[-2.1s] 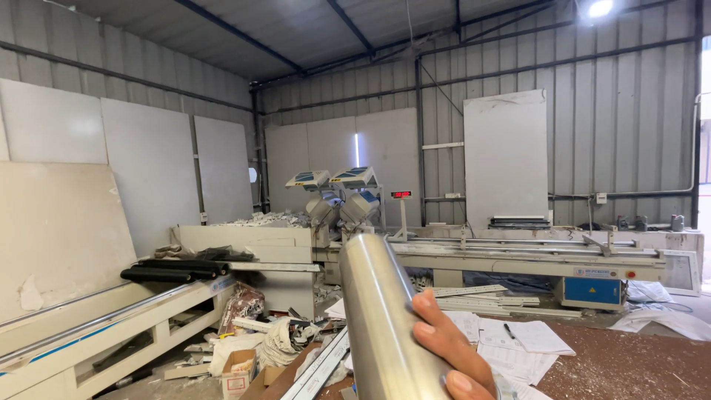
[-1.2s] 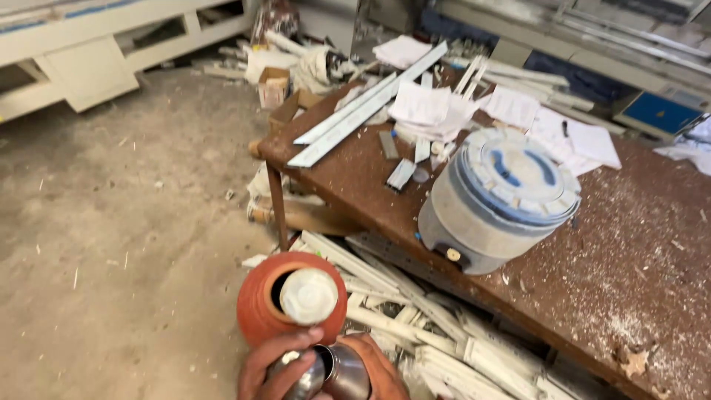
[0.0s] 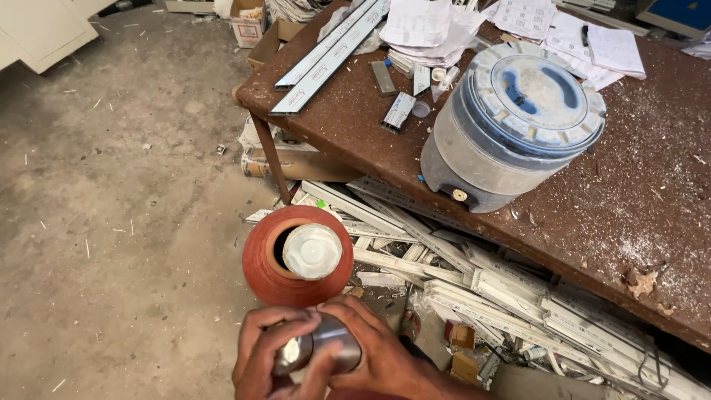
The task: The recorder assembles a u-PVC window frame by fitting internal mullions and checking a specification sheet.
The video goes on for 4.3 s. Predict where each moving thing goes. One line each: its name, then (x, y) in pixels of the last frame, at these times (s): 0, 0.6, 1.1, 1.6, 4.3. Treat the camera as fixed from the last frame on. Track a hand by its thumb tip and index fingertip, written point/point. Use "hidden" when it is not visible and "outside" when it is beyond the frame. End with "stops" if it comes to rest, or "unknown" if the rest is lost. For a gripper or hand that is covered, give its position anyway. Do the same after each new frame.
stainless steel bottle: (331, 346) (338, 349) (343, 332) (367, 296) hidden
steel bottle cap: (290, 353) (293, 375) (305, 352) (340, 304) hidden
left hand: (337, 342)/(311, 321) (349, 360)/(319, 337) (340, 323)/(315, 319) (369, 270)/(348, 263) unknown
right hand: (324, 379)/(321, 307) (323, 392)/(317, 322) (337, 356)/(327, 292) (367, 323)/(348, 261) outside

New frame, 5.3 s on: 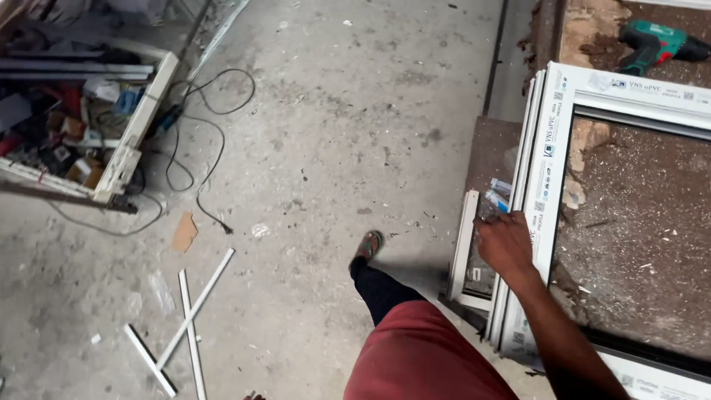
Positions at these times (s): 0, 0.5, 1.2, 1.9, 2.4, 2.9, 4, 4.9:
small white uPVC window frame: outside outside outside outside outside (675, 12) (668, 20) (687, 36)
right hand: (479, 234)/(476, 222) (361, 84)/(353, 60) outside outside outside outside outside outside

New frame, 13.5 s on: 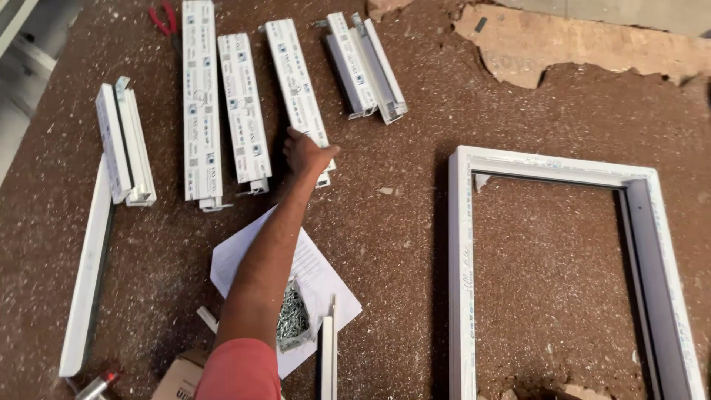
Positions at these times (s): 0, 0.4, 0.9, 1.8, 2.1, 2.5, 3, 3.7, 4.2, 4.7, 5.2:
small white uPVC window frame: (561, 289) (555, 297) (631, 351) (614, 331) (604, 323) (604, 325) (596, 316) (588, 317) (593, 321) (591, 301) (591, 304)
long white uPVC mullion: (298, 98) (444, 219) outside outside outside outside outside stops
left hand: (340, 147)/(288, 126) (374, 269)/(355, 233) outside outside outside outside outside outside outside outside outside
right hand: (560, 393)/(556, 378) outside/(563, 384) outside/(566, 395) (607, 335)/(609, 293) outside/(614, 364) outside/(600, 377) (669, 347)/(660, 325) (676, 338)/(668, 331) (706, 389)/(672, 355) (672, 354)/(655, 333) (652, 362)/(645, 344)

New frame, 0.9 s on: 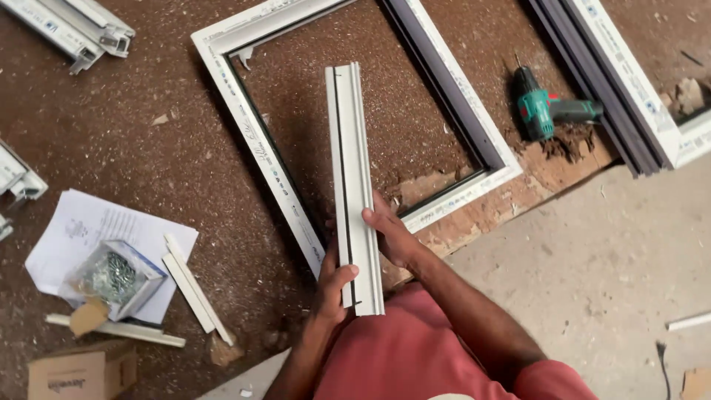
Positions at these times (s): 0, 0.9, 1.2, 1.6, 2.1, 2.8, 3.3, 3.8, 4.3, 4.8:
small white uPVC window frame: (355, 120) (373, 115) (368, 115) (371, 116) (369, 113) (362, 119) (359, 119) (358, 104) (361, 106) (341, 115)
long white uPVC mullion: (353, 189) (453, 86) (482, 149) (474, 169) (450, 191) stops
left hand: (352, 267)/(350, 224) (413, 225)/(406, 219) (408, 226)/(406, 224) (410, 228)/(409, 226) (446, 236)/(432, 230) (397, 229)/(399, 230) (399, 219)/(354, 242) (383, 224)/(349, 233) (379, 226)/(339, 237) (309, 255)/(276, 253)
right hand: (367, 212)/(348, 190) (388, 124)/(375, 88) (434, 156)/(390, 143) (439, 164)/(400, 161) (433, 102)/(426, 89) (448, 92)/(452, 92) (474, 117)/(451, 108) (459, 108)/(440, 99) (451, 124)/(437, 114) (428, 166)/(413, 153)

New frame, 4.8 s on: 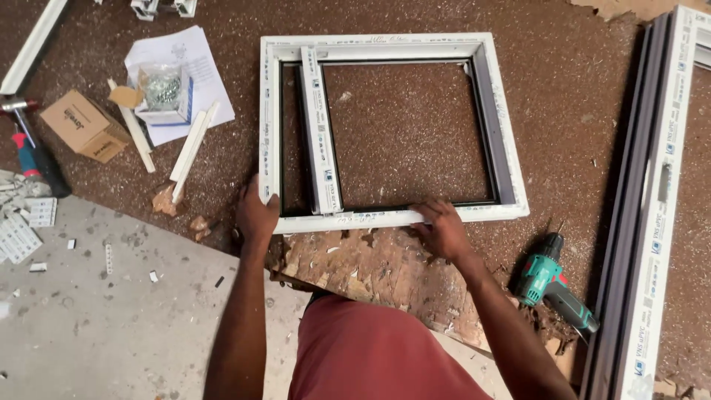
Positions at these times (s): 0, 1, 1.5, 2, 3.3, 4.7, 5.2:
small white uPVC window frame: (389, 133) (380, 138) (381, 140) (380, 135) (388, 154) stops
long white uPVC mullion: (320, 131) (352, 134) (397, 134) (390, 151) stops
short white uPVC mullion: (144, 8) (144, 8) (144, 8) (144, 8) (144, 8) (144, 8) outside
left hand: (276, 198)/(258, 174) (360, 184)/(353, 162) (413, 182)/(396, 157) (380, 212)/(370, 209) (352, 215)/(349, 206) outside outside
right hand: (413, 226)/(412, 208) (414, 232)/(417, 214) (427, 223)/(428, 208) (410, 235)/(418, 213) (402, 255)/(417, 215) (429, 285)/(439, 272) unknown

